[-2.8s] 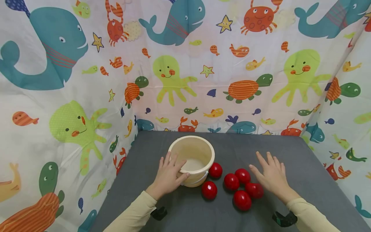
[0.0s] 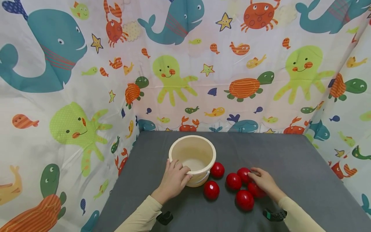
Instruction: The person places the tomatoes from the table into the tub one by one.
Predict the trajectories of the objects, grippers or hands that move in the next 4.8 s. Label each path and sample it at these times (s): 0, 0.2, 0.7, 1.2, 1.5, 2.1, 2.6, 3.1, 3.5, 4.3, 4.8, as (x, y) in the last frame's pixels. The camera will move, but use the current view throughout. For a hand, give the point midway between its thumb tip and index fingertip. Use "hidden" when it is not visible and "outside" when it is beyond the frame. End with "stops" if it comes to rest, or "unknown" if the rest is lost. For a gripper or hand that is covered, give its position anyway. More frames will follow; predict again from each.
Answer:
red tomato: (256, 189) (256, 189) (257, 188) (256, 171) (251, 156) (233, 139) (207, 142) (193, 153) (193, 157) (198, 163) (198, 163)
right hand: (250, 170) (252, 174) (253, 175) (254, 160) (249, 146) (232, 129) (206, 132) (191, 144) (190, 147) (193, 145) (216, 136)

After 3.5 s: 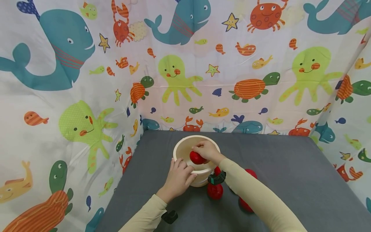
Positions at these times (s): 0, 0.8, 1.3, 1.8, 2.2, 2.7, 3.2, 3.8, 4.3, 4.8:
red tomato: (198, 157) (202, 163) stops
right hand: (195, 147) (197, 145) (220, 137) (251, 144) (256, 155) (253, 164) (248, 169) (248, 170) (249, 170) (251, 168)

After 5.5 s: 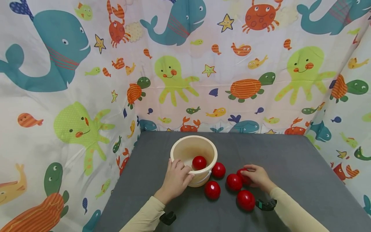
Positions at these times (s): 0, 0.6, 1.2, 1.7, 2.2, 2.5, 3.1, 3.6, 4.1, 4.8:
red tomato: (244, 176) (244, 164) (227, 142) (207, 141) (196, 147) (194, 151) (195, 153) (195, 153) (186, 163) (186, 163)
right hand: (243, 169) (243, 157) (227, 135) (208, 135) (196, 141) (194, 144) (194, 147) (194, 147) (195, 147) (203, 143)

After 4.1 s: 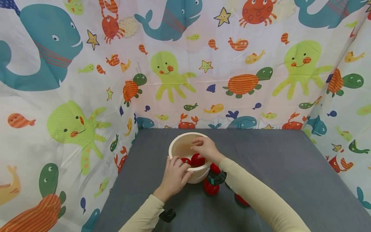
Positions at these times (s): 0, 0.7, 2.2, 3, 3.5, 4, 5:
red tomato: (232, 179) (232, 179) (232, 179) (232, 178) (232, 178) (232, 177) (233, 161)
right hand: (193, 145) (201, 140) (242, 163) (232, 169) (230, 169) (231, 169) (234, 153)

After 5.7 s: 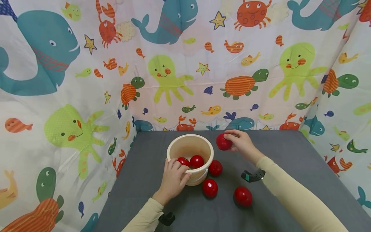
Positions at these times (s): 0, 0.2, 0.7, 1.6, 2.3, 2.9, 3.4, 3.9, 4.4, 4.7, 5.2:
red tomato: (224, 142) (218, 139) (204, 143) (200, 147) (199, 148) (195, 161) stops
right hand: (225, 133) (219, 131) (204, 136) (200, 140) (200, 142) (202, 143) (217, 142) (244, 161) (245, 179) (244, 184) (243, 186)

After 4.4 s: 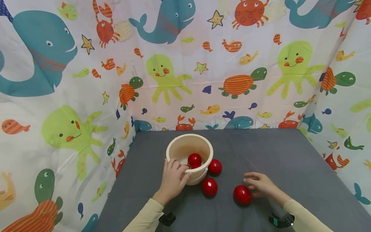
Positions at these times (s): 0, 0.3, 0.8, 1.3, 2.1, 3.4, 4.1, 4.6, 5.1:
red tomato: (242, 195) (242, 195) (242, 195) (242, 195) (238, 182) (210, 136) (188, 145) (186, 153) (187, 155)
right hand: (245, 177) (243, 182) (243, 185) (242, 185) (239, 173) (212, 127) (190, 138) (187, 145) (187, 148)

